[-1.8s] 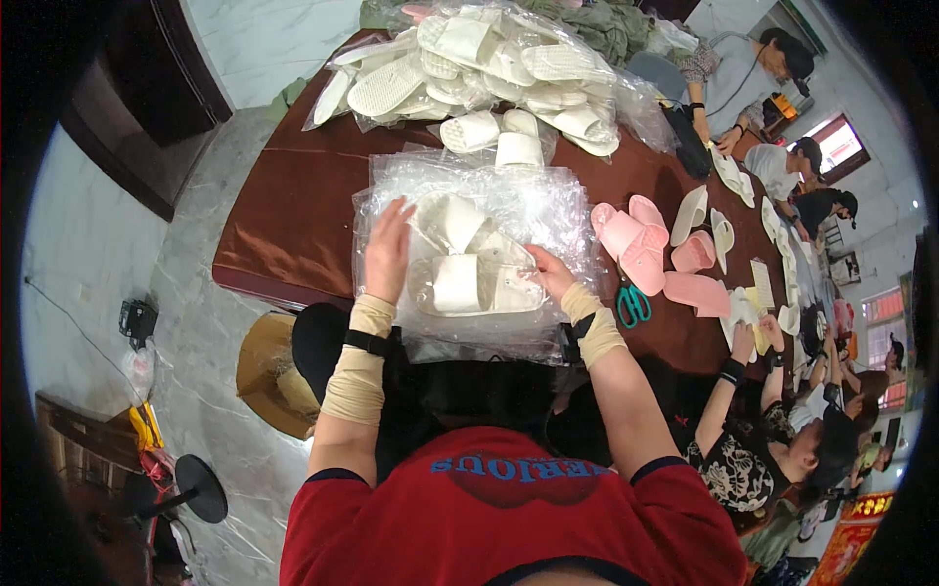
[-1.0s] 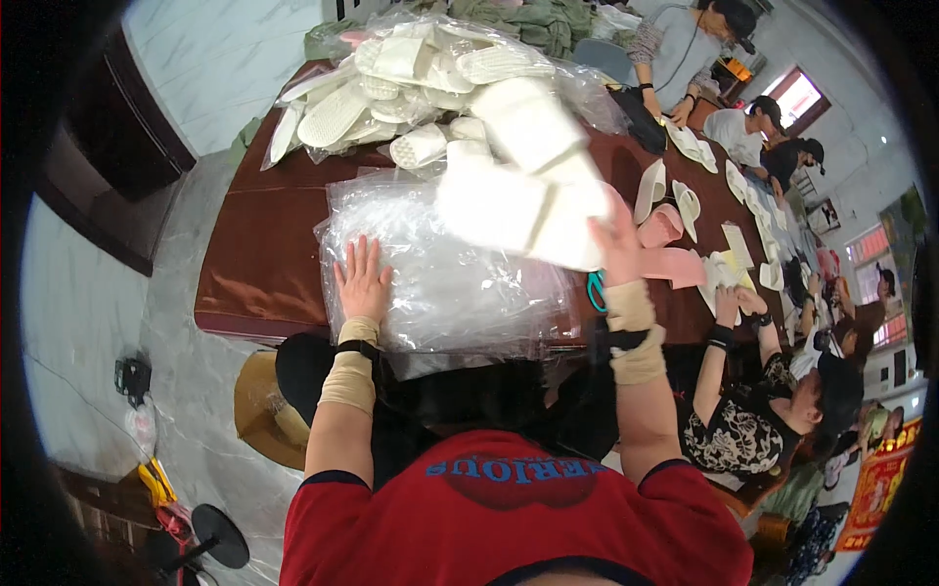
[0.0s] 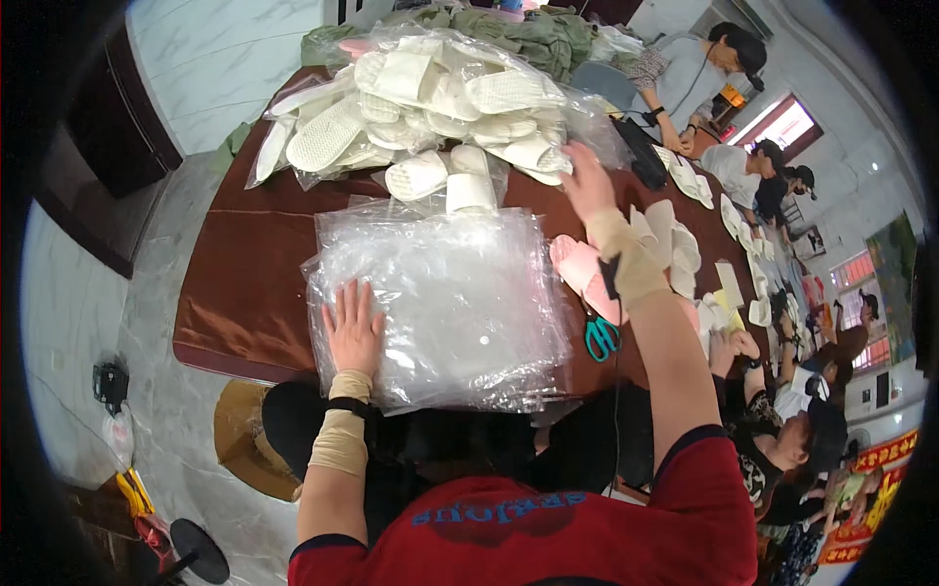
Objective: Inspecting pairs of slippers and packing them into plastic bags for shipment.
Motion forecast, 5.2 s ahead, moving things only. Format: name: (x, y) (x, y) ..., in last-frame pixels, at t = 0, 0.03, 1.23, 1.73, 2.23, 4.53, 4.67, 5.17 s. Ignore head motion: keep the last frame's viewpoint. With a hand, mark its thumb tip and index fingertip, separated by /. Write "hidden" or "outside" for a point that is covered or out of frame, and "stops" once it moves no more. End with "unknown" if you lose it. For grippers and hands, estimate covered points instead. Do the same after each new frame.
pair of white slippers: (514, 95) (514, 95) (470, 220) (431, 293) (440, 293) (425, 302) (437, 309) (424, 309)
clear plastic bag: (521, 103) (521, 103) (484, 187) (438, 294) (446, 292) (423, 305) (431, 310) (415, 317)
right hand: (570, 179)/(574, 154) (551, 170)/(551, 145) (608, 62)/(588, 59) (563, 270)/(560, 272) (525, 277)/(528, 270) (443, 305)/(435, 299) (454, 309)/(444, 305) (443, 306)/(433, 301)

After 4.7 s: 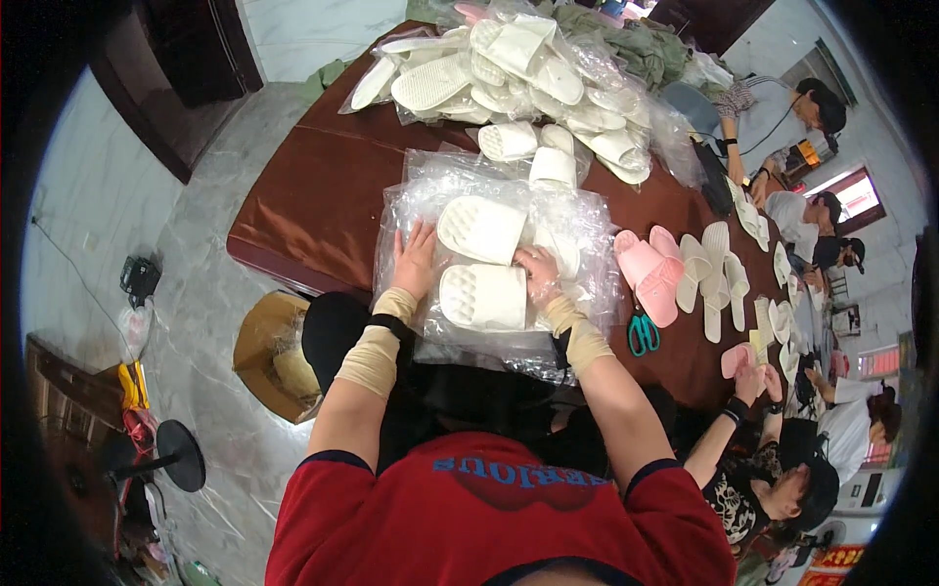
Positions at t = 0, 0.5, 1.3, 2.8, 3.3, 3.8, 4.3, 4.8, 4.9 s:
pair of white slippers: (502, 264) (491, 261) (666, 273) (488, 261) (471, 252) (482, 262) (465, 245) (491, 257) (487, 258)
left hand: (444, 253)/(438, 230) (414, 232)/(413, 207) (439, 250)/(440, 223) (529, 299)/(528, 269) (516, 295)/(508, 266) (532, 300)/(522, 280) (519, 274)/(507, 258) (510, 274)/(506, 261) (498, 273)/(497, 260)
right hand: (518, 268)/(509, 262) (509, 262)/(501, 255) (686, 292)/(683, 280) (627, 337)/(634, 321) (624, 333)/(631, 325) (622, 335)/(634, 330) (618, 325)/(620, 323) (628, 331)/(643, 331) (623, 331)/(639, 333)

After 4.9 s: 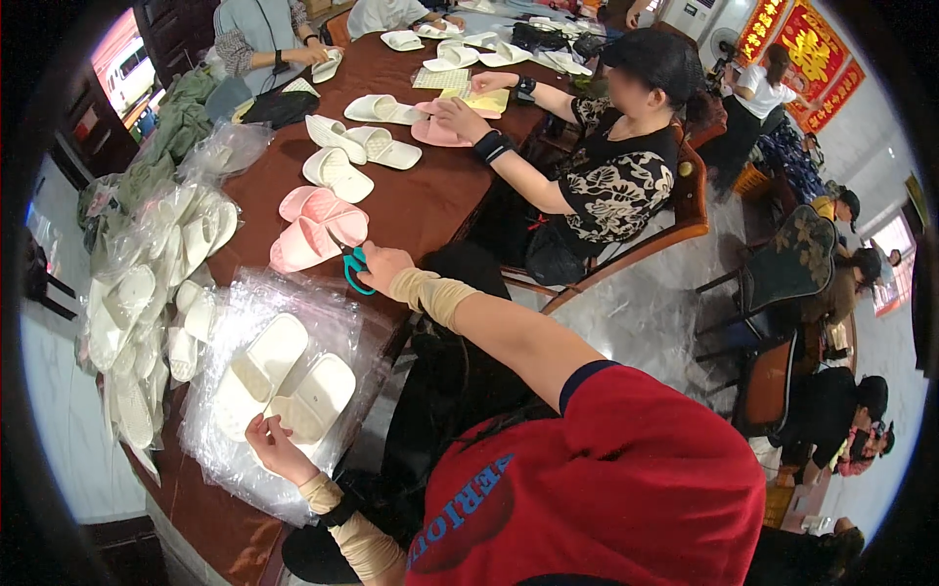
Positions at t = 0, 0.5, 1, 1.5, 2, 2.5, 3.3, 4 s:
pair of white slippers: (285, 391) (304, 369) (296, 379) (298, 374) (298, 374) (286, 381) (288, 346) (249, 290)
teal-handled scissors: (352, 261) (311, 353) (274, 399) (360, 275) (335, 298) stops
thin plastic tie: hidden (274, 394) (264, 414) (263, 570) hidden hidden hidden hidden
left hand: (270, 419)/(260, 416) (264, 415)/(252, 414) (267, 425)/(256, 424) (262, 583)/(257, 584) outside outside (256, 425)/(233, 420) (250, 433)/(231, 427)
right hand: (363, 280)/(371, 259) (338, 353)/(318, 324) (300, 390)/(285, 370) (364, 275)/(366, 255) (307, 375)/(302, 371) (285, 405)/(282, 415) (330, 338)/(316, 329) (271, 298)/(268, 297)

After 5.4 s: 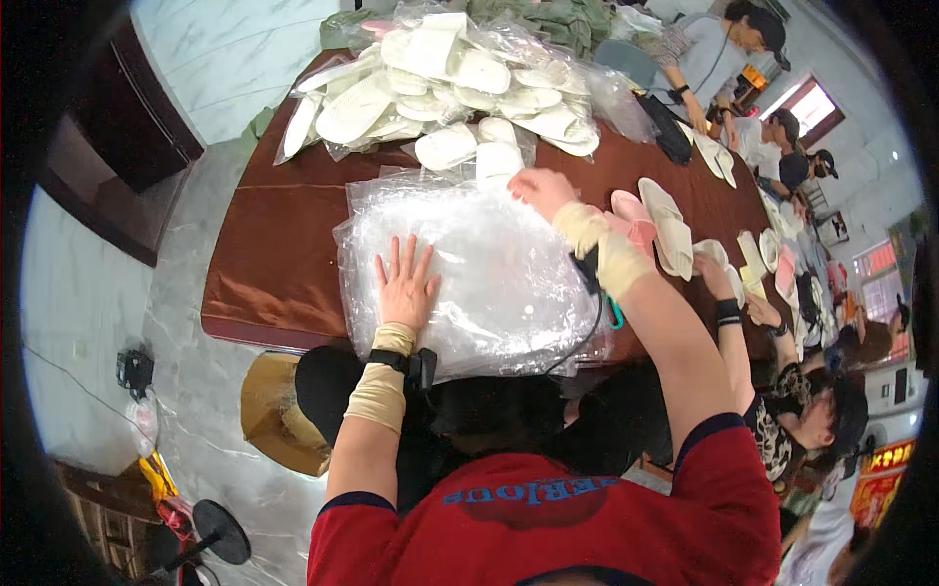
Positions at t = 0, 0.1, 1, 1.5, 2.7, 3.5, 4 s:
pair of white slippers: (472, 151) (475, 149) (532, 160) (472, 272) (468, 272) (477, 281) (478, 282)
clear plastic bag: (472, 151) (475, 149) (532, 160) (480, 270) (470, 272) (477, 280) (479, 280)
right hand: (513, 189)/(512, 188) (517, 158)/(517, 156) (580, 128)/(584, 125) (573, 254)/(568, 254) (525, 245)/(525, 230) (529, 291)/(519, 248) (539, 293)/(529, 268)

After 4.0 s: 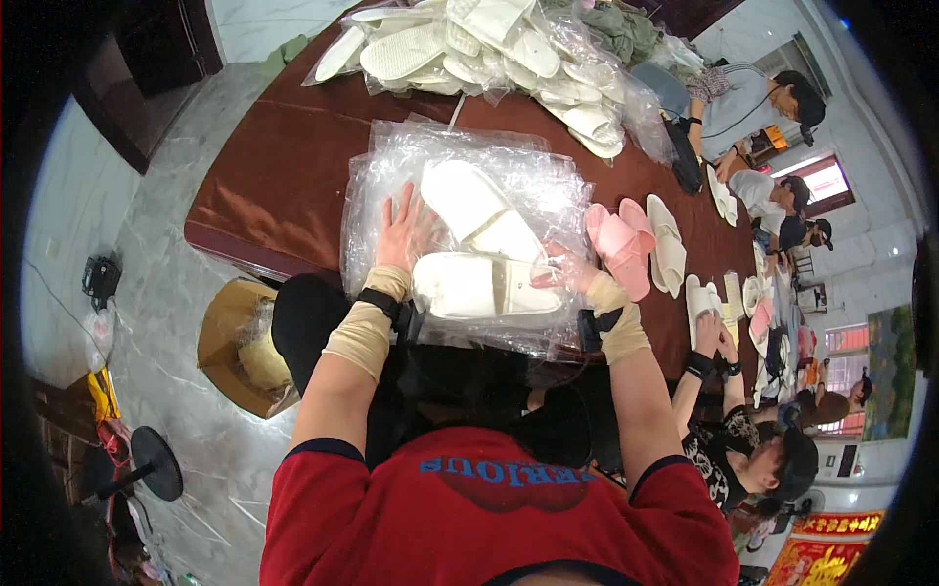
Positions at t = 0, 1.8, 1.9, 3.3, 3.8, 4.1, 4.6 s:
pair of white slippers: (481, 246) (464, 246) (463, 248) (492, 253) (511, 258) (500, 260) (498, 264)
clear plastic bag: (478, 246) (459, 246) (459, 246) (454, 242) (469, 237) stops
right hand: (536, 273)/(531, 247) (525, 267)/(510, 248) (520, 269)/(507, 248) (527, 273)/(538, 260) (583, 271)/(590, 264) (599, 305)/(612, 290) (592, 323)/(608, 311)

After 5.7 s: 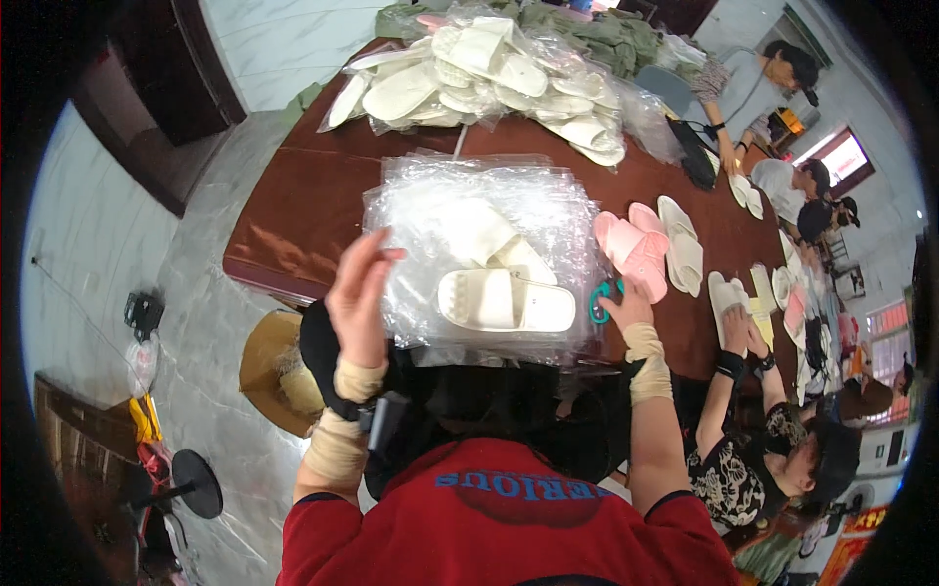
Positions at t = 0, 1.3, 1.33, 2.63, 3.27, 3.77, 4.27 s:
pair of white slippers: (499, 271) (513, 254) (508, 255) hidden hidden hidden hidden
pair of white slippers in a clear bag: (489, 54) (489, 54) (489, 54) (487, 51) (493, 57) (531, 83) (477, 247)
left hand: (384, 267)/(382, 236) (453, 256)/(453, 227) (449, 257)/(450, 227) (458, 265)/(452, 232) (461, 262)/(455, 229) (459, 258)/(453, 226) (407, 242)/(436, 228)
right hand: (606, 301)/(624, 276) (534, 314)/(522, 298) (527, 308)/(515, 294) (489, 68)/(497, 67) (498, 75)/(509, 71) (589, 87)/(589, 89) (520, 285)/(515, 280)

